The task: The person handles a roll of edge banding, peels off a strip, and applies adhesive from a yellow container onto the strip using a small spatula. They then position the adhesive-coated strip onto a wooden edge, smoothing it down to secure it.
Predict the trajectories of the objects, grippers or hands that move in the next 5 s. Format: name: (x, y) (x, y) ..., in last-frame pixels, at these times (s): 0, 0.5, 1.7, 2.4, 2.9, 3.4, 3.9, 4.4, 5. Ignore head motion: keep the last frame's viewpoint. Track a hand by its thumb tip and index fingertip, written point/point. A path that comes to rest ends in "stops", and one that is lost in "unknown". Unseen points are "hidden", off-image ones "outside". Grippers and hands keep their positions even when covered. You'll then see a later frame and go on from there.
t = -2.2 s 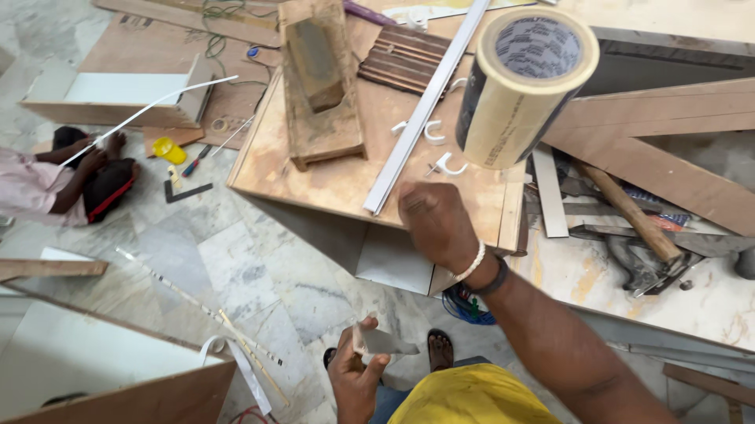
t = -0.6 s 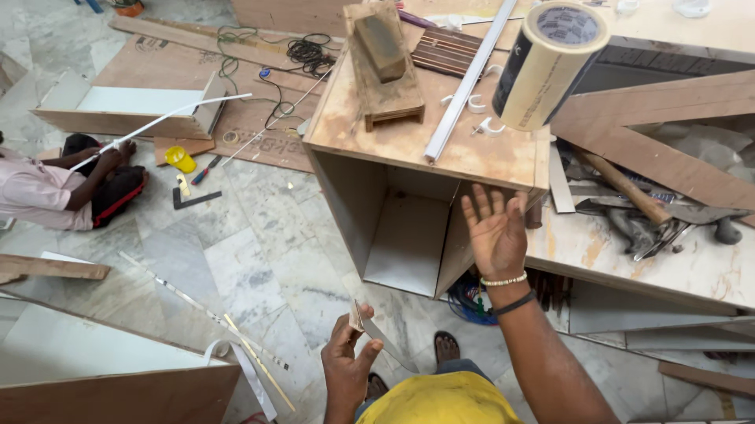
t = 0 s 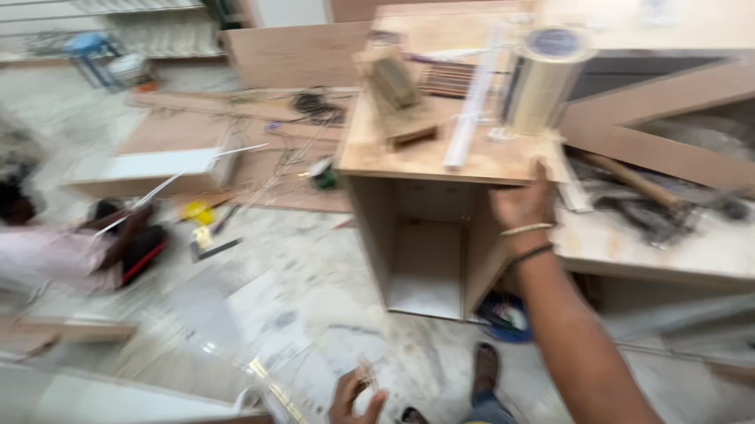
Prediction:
wide gold edge banding strip with grey back: (368, 379) (380, 358) (421, 421) outside (417, 402) (394, 364) (394, 341) (420, 319) (486, 269)
left hand: (381, 389)/(365, 368) (386, 378)/(370, 352) (432, 409)/(409, 390) (442, 412)/(421, 396) (420, 386)/(393, 364) (413, 366)/(399, 339) (395, 351)/(387, 324) (415, 320)/(400, 297) (487, 272)/(463, 258)
right hand: (542, 160)/(519, 144) (544, 152)/(531, 126) outside/(418, 391) outside/(426, 400) (419, 408)/(398, 375) (392, 378)/(382, 346) (397, 359)/(396, 334) (457, 293)/(454, 277) (676, 178)/(630, 198)

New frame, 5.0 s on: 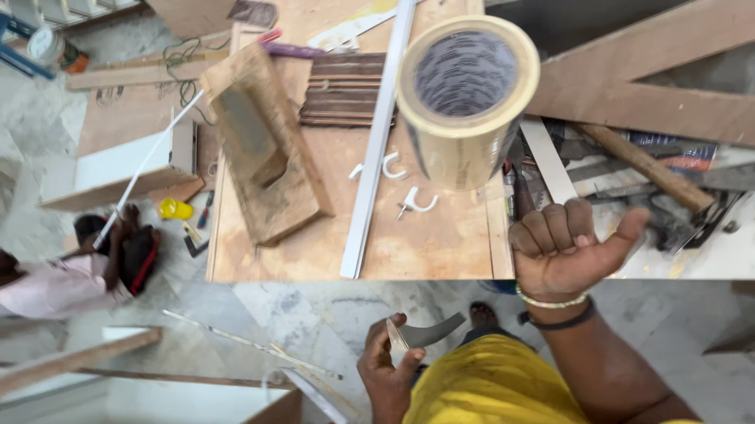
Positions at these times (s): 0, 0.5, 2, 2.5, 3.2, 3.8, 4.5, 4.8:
wide gold edge banding strip with grey back: (425, 334) (436, 328) outside (310, 419) (314, 411) outside outside (205, 408)
left hand: (423, 346)/(400, 319) (428, 345)/(402, 321) outside/(291, 396) outside/(311, 384) (339, 416)/(311, 392) outside/(223, 422) outside (223, 409)/(182, 410)
right hand: (645, 215)/(582, 251) (652, 224)/(593, 264) outside/(266, 411) outside/(291, 414) outside/(309, 407) outside (231, 423)/(239, 411) (261, 355)/(275, 351)

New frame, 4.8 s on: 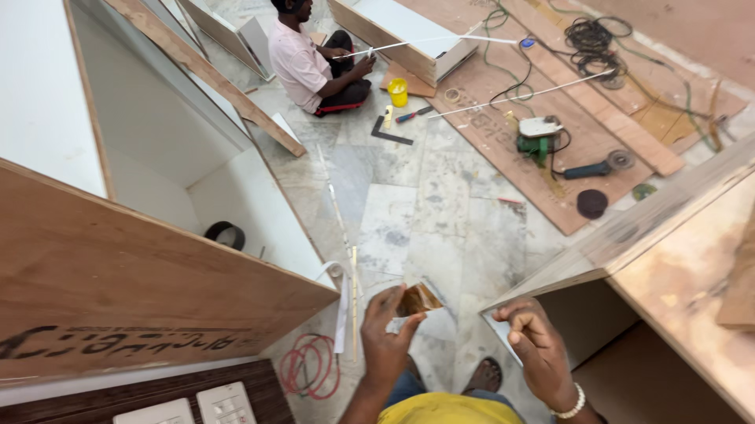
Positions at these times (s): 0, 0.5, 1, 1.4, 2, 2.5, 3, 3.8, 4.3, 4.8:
wide gold edge banding strip with grey back: (418, 300) (427, 306) (421, 307) (423, 309) (431, 323) (440, 325) (430, 326) (436, 320) (433, 321) (435, 326)
left hand: (426, 316)/(404, 283) (405, 293)/(423, 267) (406, 320)/(434, 305) (406, 332)/(429, 309) (411, 342)/(438, 328) (419, 333)/(449, 339) (404, 341)/(430, 329) (417, 330)/(421, 303) (429, 333)/(429, 326) (428, 332)/(424, 333)
right hand: (510, 329)/(513, 335) (464, 334)/(466, 314) (445, 309)/(450, 286) (436, 302)/(444, 287) (458, 301)/(453, 305) (486, 288)/(475, 289) (475, 307)/(464, 294) (428, 347)/(441, 293) (433, 360)/(431, 308) (436, 362)/(431, 313)

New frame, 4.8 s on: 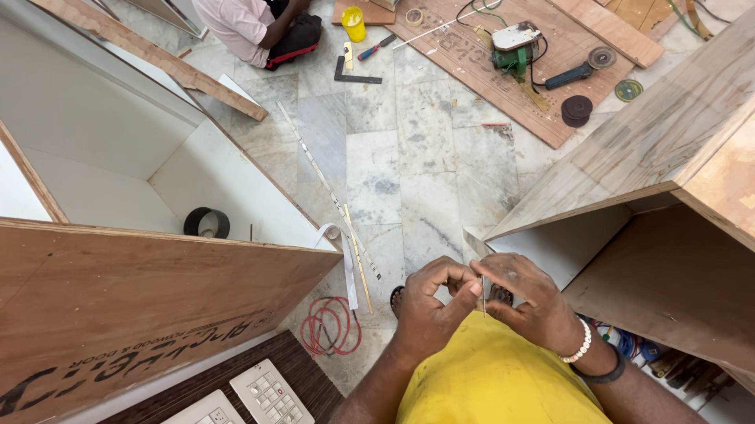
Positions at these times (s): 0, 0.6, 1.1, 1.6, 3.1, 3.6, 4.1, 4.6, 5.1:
wide gold edge banding strip with grey back: (481, 277) (503, 249) (480, 289) (472, 270) (496, 268) (481, 278) (507, 264) (483, 261) (483, 201)
left hand: (479, 286)/(473, 287) (469, 296)/(471, 306) (475, 282)/(475, 281) (469, 272)/(469, 266) (493, 299)/(477, 276) (507, 305)/(464, 255) (478, 300)/(460, 263) (455, 282)/(445, 251) (497, 245)/(468, 203)
right hand: (483, 311)/(473, 264) (507, 274)/(515, 222) (483, 312)/(467, 263) (474, 295)/(470, 249) (508, 289)/(491, 242) (487, 289)/(489, 243) (581, 259)/(561, 212) (591, 266)/(569, 220) (477, 291)/(477, 246)

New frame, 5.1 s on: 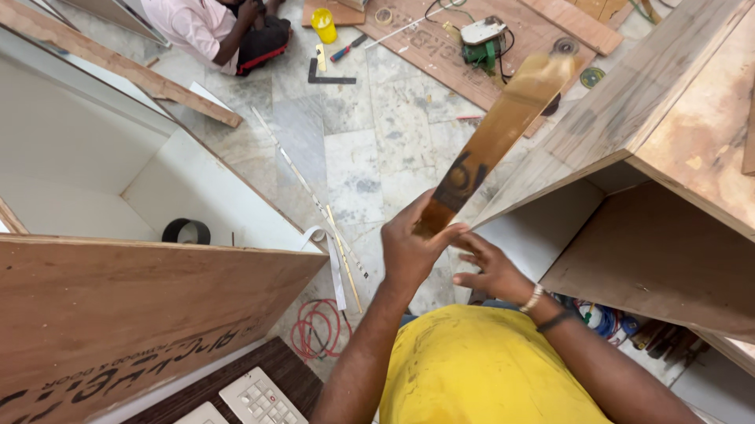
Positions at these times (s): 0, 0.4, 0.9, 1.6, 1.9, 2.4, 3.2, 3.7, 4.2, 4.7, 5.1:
wide gold edge banding strip with grey back: (454, 188) (427, 173) (452, 183) (419, 230) (419, 240) (402, 232) (431, 209) (406, 238) (401, 265) (412, 226) (402, 203)
left hand: (468, 229)/(438, 190) (459, 213)/(420, 162) (443, 256)/(431, 243) (426, 200)/(422, 189) (436, 256)/(404, 221) (359, 292)/(330, 265) (364, 281)/(326, 252) (368, 290)/(334, 238) (427, 217)/(417, 155) (417, 262)/(394, 189) (379, 263)/(366, 245)
right hand: (455, 277)/(453, 234) (431, 273)/(429, 262) (451, 143)/(445, 135) (418, 262)/(411, 256) (435, 226)/(430, 226) (477, 186)/(478, 188) (497, 177)/(498, 178) (452, 232)/(446, 239) (413, 269)/(415, 220) (396, 249)/(394, 226) (387, 213)/(386, 192)

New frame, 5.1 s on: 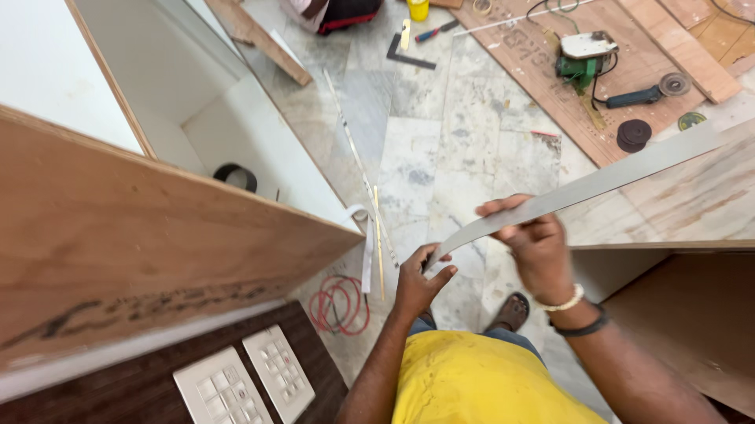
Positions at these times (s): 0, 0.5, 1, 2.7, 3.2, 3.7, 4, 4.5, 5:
wide gold edge banding strip with grey back: (507, 218) (509, 194) (474, 141) outside (455, 41) (448, 36) (465, 36) (468, 40) (472, 42)
narrow white and gold edge banding strip: (528, 16) (528, 16) (528, 16) (528, 16) (521, 27) (514, 36) (511, 41) (489, 64) (493, 50)
left hand: (455, 269)/(443, 247) (440, 235)/(436, 231) (453, 177)/(448, 183) outside (462, 40)/(454, 44) (457, 35)/(450, 40) (475, 35)/(468, 40) (480, 39)/(473, 46) (480, 39)/(476, 45)
right hand: (504, 228)/(505, 205) (594, 169)/(604, 151) (478, 138)/(477, 132) (556, 27)/(559, 31) unknown

